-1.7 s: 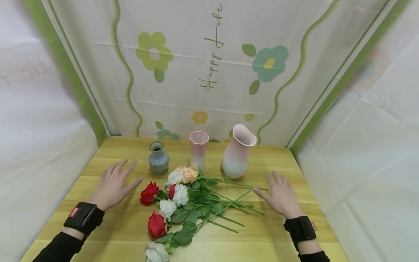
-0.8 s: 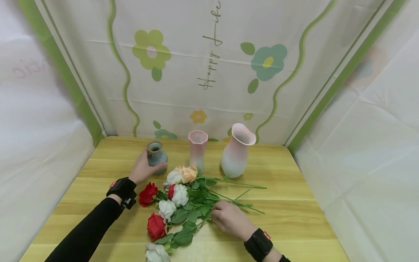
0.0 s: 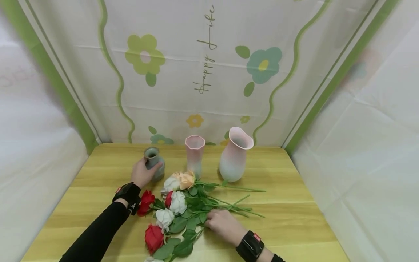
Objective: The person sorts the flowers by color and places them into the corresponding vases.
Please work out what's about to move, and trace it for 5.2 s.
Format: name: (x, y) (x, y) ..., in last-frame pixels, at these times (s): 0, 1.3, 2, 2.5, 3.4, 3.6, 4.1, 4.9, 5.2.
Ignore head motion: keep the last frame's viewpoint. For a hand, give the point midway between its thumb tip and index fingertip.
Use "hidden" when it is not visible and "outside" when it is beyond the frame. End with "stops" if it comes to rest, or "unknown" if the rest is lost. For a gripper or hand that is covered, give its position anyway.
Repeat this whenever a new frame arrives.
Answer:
large white rose: (155, 259) (179, 163) (263, 122) (298, 134) (274, 142) (264, 137) (221, 118) (146, 118) (142, 135)
right hand: (209, 227) (219, 185) (225, 167) (226, 159) (208, 142) (197, 141) (170, 143) (148, 151) (154, 153)

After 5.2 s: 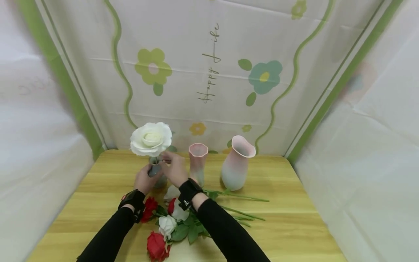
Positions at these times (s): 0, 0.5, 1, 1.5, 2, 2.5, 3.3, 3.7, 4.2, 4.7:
large white rose: (151, 140) (132, 135) stops
small white rose: (180, 210) (180, 210) (180, 210) (180, 210) (180, 210) (180, 210) (183, 206) (184, 195) (186, 184) (203, 165)
left hand: (157, 170) (158, 167) (158, 167) (160, 164) (162, 162) stops
right hand: (158, 159) (181, 178) (205, 198) (219, 209) (220, 214) (223, 212) (227, 208) (226, 206) (226, 199) (233, 191)

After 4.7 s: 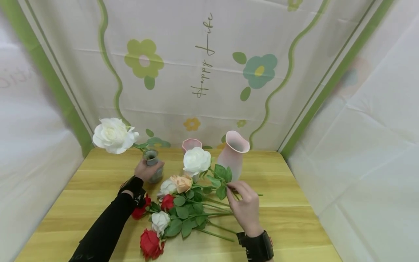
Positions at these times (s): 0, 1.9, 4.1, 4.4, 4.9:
small white rose: (197, 162) (284, 149) (241, 125) (232, 121) (222, 118)
right hand: (227, 189) (236, 180) (195, 143) (185, 138) (177, 136)

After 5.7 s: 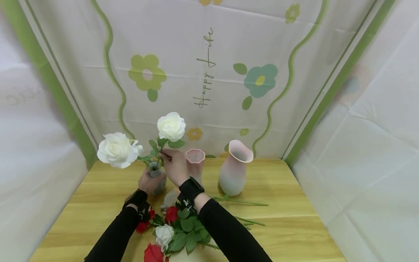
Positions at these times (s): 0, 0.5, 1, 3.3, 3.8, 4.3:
small white rose: (172, 127) (160, 143) (165, 141) stops
right hand: (157, 155) (158, 165) (175, 171) (212, 230) (215, 228) (215, 225)

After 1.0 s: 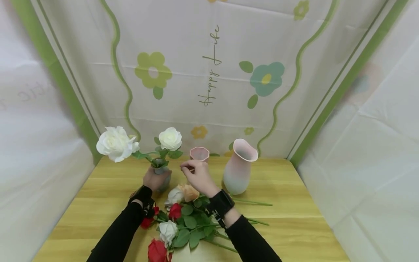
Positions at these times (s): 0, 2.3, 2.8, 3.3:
right hand: (179, 169) (215, 228) (218, 227) (219, 223)

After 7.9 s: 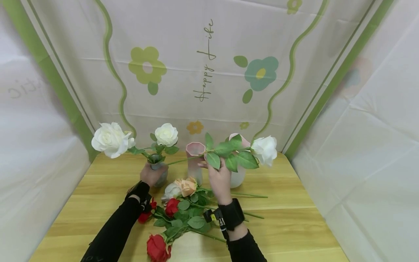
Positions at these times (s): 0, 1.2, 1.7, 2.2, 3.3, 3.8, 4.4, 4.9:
white rose: (264, 151) (194, 143) (177, 154) (160, 154) (162, 148) stops
right hand: (206, 157) (187, 151) (167, 166) (160, 161) (179, 167) (197, 169) (202, 180) (207, 194)

